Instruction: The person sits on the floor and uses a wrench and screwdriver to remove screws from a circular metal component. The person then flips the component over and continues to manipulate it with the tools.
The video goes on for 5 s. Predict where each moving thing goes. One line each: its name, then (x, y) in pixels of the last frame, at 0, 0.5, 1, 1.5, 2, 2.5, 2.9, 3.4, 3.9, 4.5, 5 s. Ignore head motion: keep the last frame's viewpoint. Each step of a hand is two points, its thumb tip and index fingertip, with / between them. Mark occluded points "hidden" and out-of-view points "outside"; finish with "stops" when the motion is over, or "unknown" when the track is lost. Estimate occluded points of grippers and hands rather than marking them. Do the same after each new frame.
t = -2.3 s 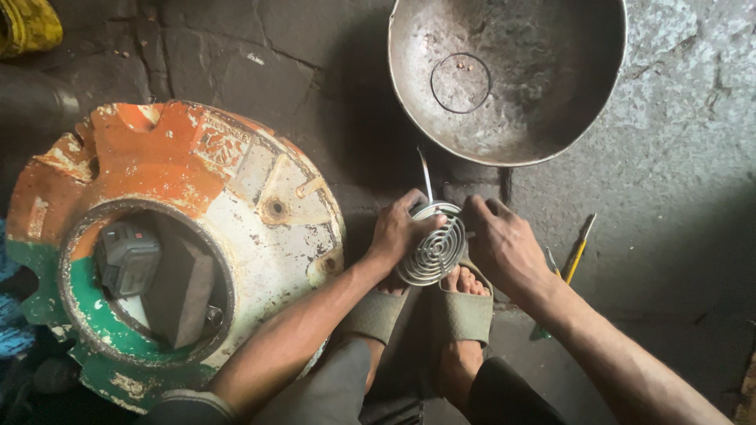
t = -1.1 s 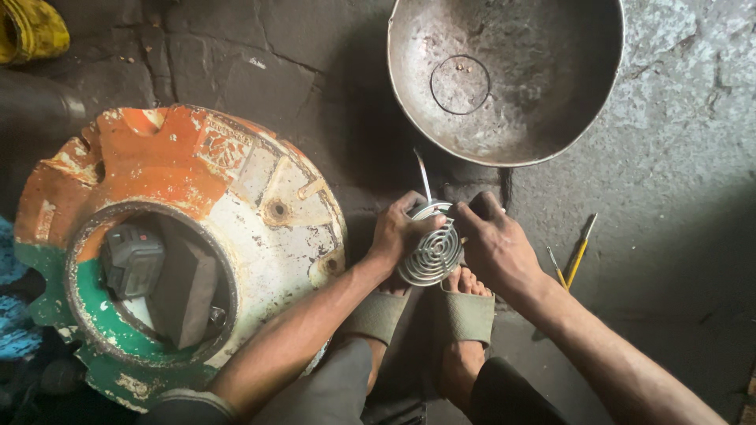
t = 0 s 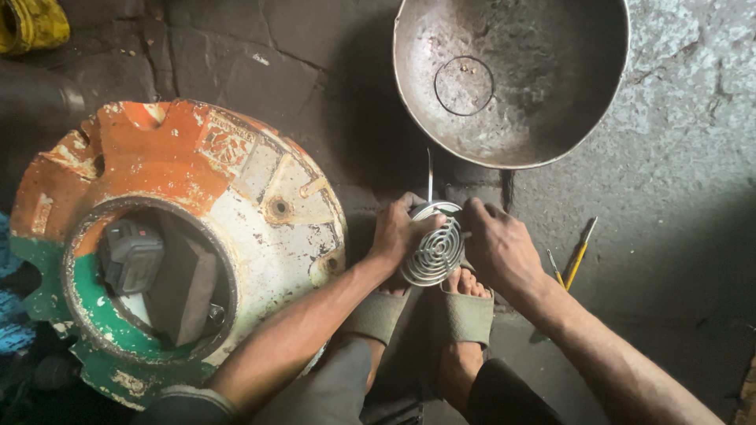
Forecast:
small silver wrench: (430, 178) (430, 177) (430, 180) (429, 179) (407, 168) (393, 160) (387, 157) (435, 79) (402, 160) (405, 169) (401, 173)
left hand: (443, 219)/(428, 213) (442, 217)/(430, 212) (426, 191)/(430, 204) (430, 195)/(427, 202) (409, 185)/(410, 191) (401, 183)/(401, 180) (407, 181)/(405, 170) (454, 83)/(458, 88) (412, 186)/(411, 187) (401, 185)/(408, 191) (401, 188)/(412, 199)
right hand: (466, 237)/(471, 206) (468, 233)/(466, 193) (470, 237)/(464, 211) (461, 240)/(460, 207) (457, 243)/(459, 209) (461, 243)/(464, 212) (461, 244)/(463, 205) (458, 240)/(466, 215) (456, 240)/(460, 217) (456, 241)/(460, 220) (462, 227)/(461, 223)

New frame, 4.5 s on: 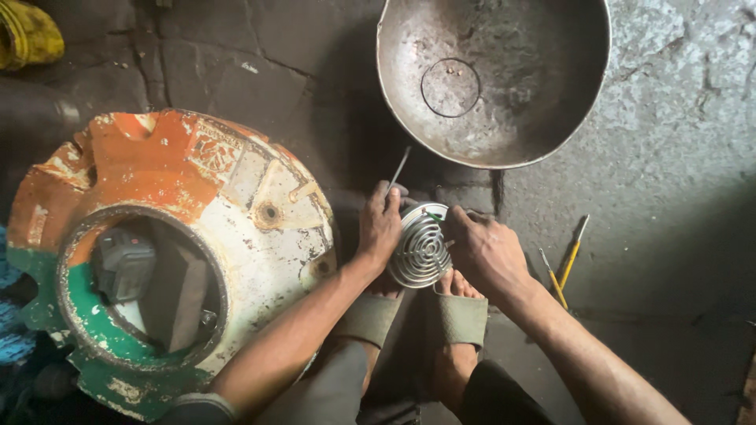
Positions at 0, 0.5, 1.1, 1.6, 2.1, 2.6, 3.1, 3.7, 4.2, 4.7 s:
round metal valve with concentric slots: (421, 247) (424, 248) (430, 248) (434, 245) (422, 247) (423, 248) (432, 245) (429, 241) (430, 241) (432, 234)
small silver wrench: (398, 172) (395, 176) (397, 174) (399, 172) (397, 170) (395, 170) (406, 173) (376, 191) (379, 193) (378, 186)
green-shafted screwdriver: (438, 217) (442, 219) (453, 222) (467, 218) (439, 200) (453, 190) (526, 155) (428, 248) (427, 236) (429, 211)
left hand: (394, 188)/(402, 194) (395, 191)/(407, 202) (396, 190)/(408, 202) (403, 185)/(413, 196) (398, 184)/(410, 195) (397, 184)/(409, 196) (400, 181)/(417, 195) (381, 210)/(379, 198) (399, 214)/(393, 203) (394, 196)/(394, 190)
right hand: (450, 243)/(453, 221) (456, 228)/(455, 225) (465, 222)/(465, 218) (477, 236)/(479, 213) (438, 213)/(446, 210) (434, 211)/(445, 196) (494, 163)/(502, 153) (429, 262)/(436, 239) (444, 249)/(434, 243) (448, 223)/(453, 224)

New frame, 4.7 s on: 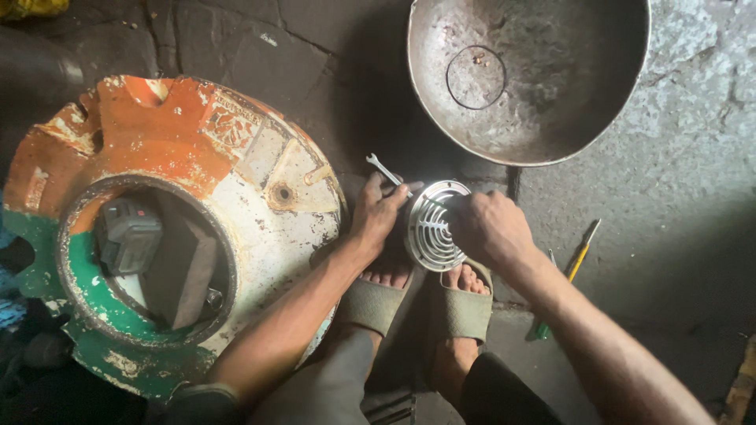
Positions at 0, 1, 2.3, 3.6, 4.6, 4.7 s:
round metal valve with concentric slots: (438, 227) (467, 257) (463, 254) (468, 267) stops
small silver wrench: (387, 174) (440, 194) (459, 189) (438, 216) stops
green-shafted screwdriver: (438, 203) (480, 237) (504, 257) (480, 262) stops
left hand: (403, 185)/(404, 179) (451, 211)/(441, 201) (463, 212)/(456, 203) (454, 237)/(452, 235) stops
right hand: (456, 217)/(461, 218) (497, 257)/(493, 239) (521, 271)/(509, 266) (487, 292)/(485, 265) (493, 282)/(497, 265) (494, 288)/(490, 268)

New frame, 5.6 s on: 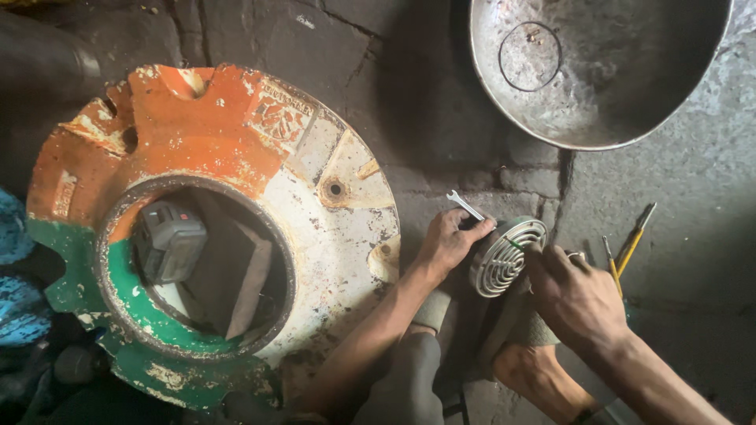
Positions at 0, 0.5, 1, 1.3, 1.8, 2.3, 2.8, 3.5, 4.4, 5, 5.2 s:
small silver wrench: (467, 207) (470, 206) (473, 207) (473, 206) (473, 205) (470, 204) (470, 204) (467, 206) (453, 196) (560, 51) (528, 81)
left hand: (491, 221)/(487, 222) (495, 221)/(490, 220) (498, 221)/(492, 220) (497, 221)/(491, 220) (498, 221)/(491, 220) (496, 220)/(490, 220) (492, 218)/(492, 220) (489, 216)/(488, 220) (473, 200)/(476, 200) (582, 65)/(574, 56) (547, 84)/(547, 76)
right hand: (539, 288)/(534, 257) (542, 279)/(539, 245) (552, 277)/(543, 248) (554, 264)/(546, 256) (546, 264)/(541, 242) (547, 272)/(534, 241) (540, 281)/(534, 248) (545, 284)/(539, 246) (540, 279)/(539, 248) (530, 281)/(529, 246) (523, 277)/(524, 249)

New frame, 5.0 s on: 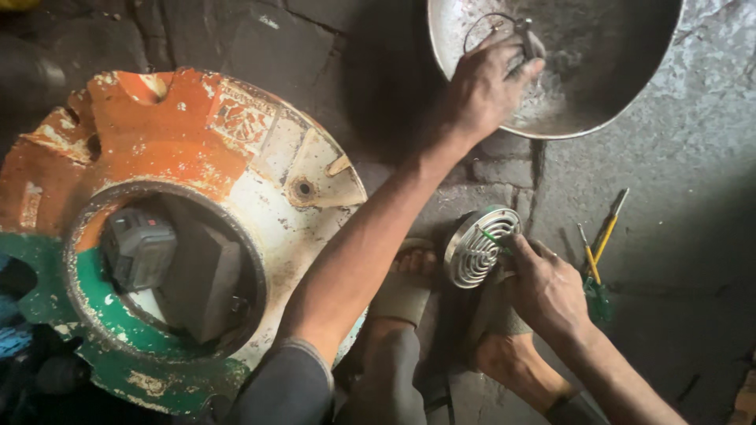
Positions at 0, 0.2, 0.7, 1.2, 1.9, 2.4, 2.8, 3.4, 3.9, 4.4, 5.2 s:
round metal valve with concentric slots: (481, 247) (481, 247) (481, 247) (481, 247) (483, 247) (485, 246) (485, 247) (485, 248) (479, 246) (491, 235) (476, 267)
small silver wrench: (526, 41) (497, 73) (492, 91) (499, 126) (432, 203) (438, 208) (441, 212) (448, 217) hidden hidden hidden
green-shafted screwdriver: (499, 244) (496, 245) (494, 245) (518, 216) (506, 235) (495, 245) (497, 243) (514, 228) (491, 218) (723, 147) (617, 244)
left hand: (548, 54)/(541, 46) (515, 75)/(515, 67) (497, 96)/(514, 88) (503, 139)/(523, 113) (448, 204)/(455, 195) (479, 240)/(464, 220) (478, 239)/(464, 223) (477, 241)/(466, 227) (479, 244)/(474, 228) (492, 217)/(475, 192) (507, 234)/(498, 204)
right hand: (511, 272)/(508, 237) (503, 268)/(503, 240) (499, 267)/(501, 242) (537, 235)/(530, 216) (522, 251)/(517, 235) (503, 259)/(507, 248) (506, 257)/(510, 248) (497, 249)/(510, 228) (486, 243)/(495, 230) (690, 136)/(684, 131) (611, 268)/(601, 257)

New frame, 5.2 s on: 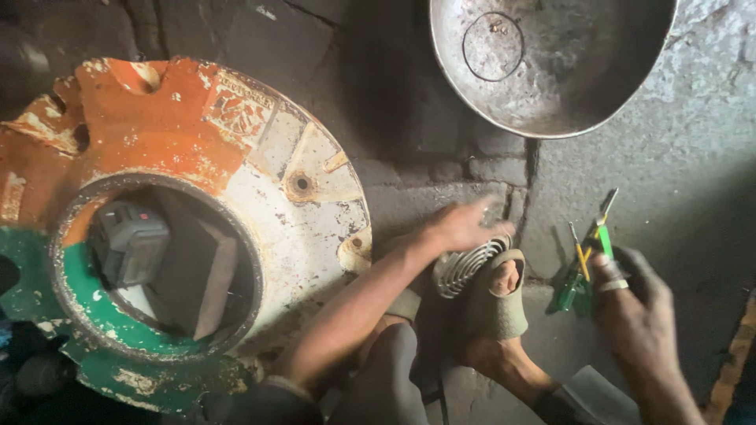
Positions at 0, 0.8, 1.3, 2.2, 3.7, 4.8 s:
small silver wrench: hidden (463, 193) (472, 194) (469, 195) (475, 196) (511, 186)
green-shafted screwdriver: (606, 242) (500, 256) (514, 255) (505, 251) (507, 247) (500, 238)
left hand: (499, 232)/(490, 202) (473, 195)/(468, 178) (482, 203)/(479, 185) (484, 210)/(484, 208) (483, 201)/(482, 212) (498, 203)/(494, 202)
right hand: (600, 265)/(590, 255) (505, 268)/(506, 266) (517, 269)/(518, 259) (514, 260)/(512, 253) (529, 264)/(512, 251) (517, 263)/(524, 256)

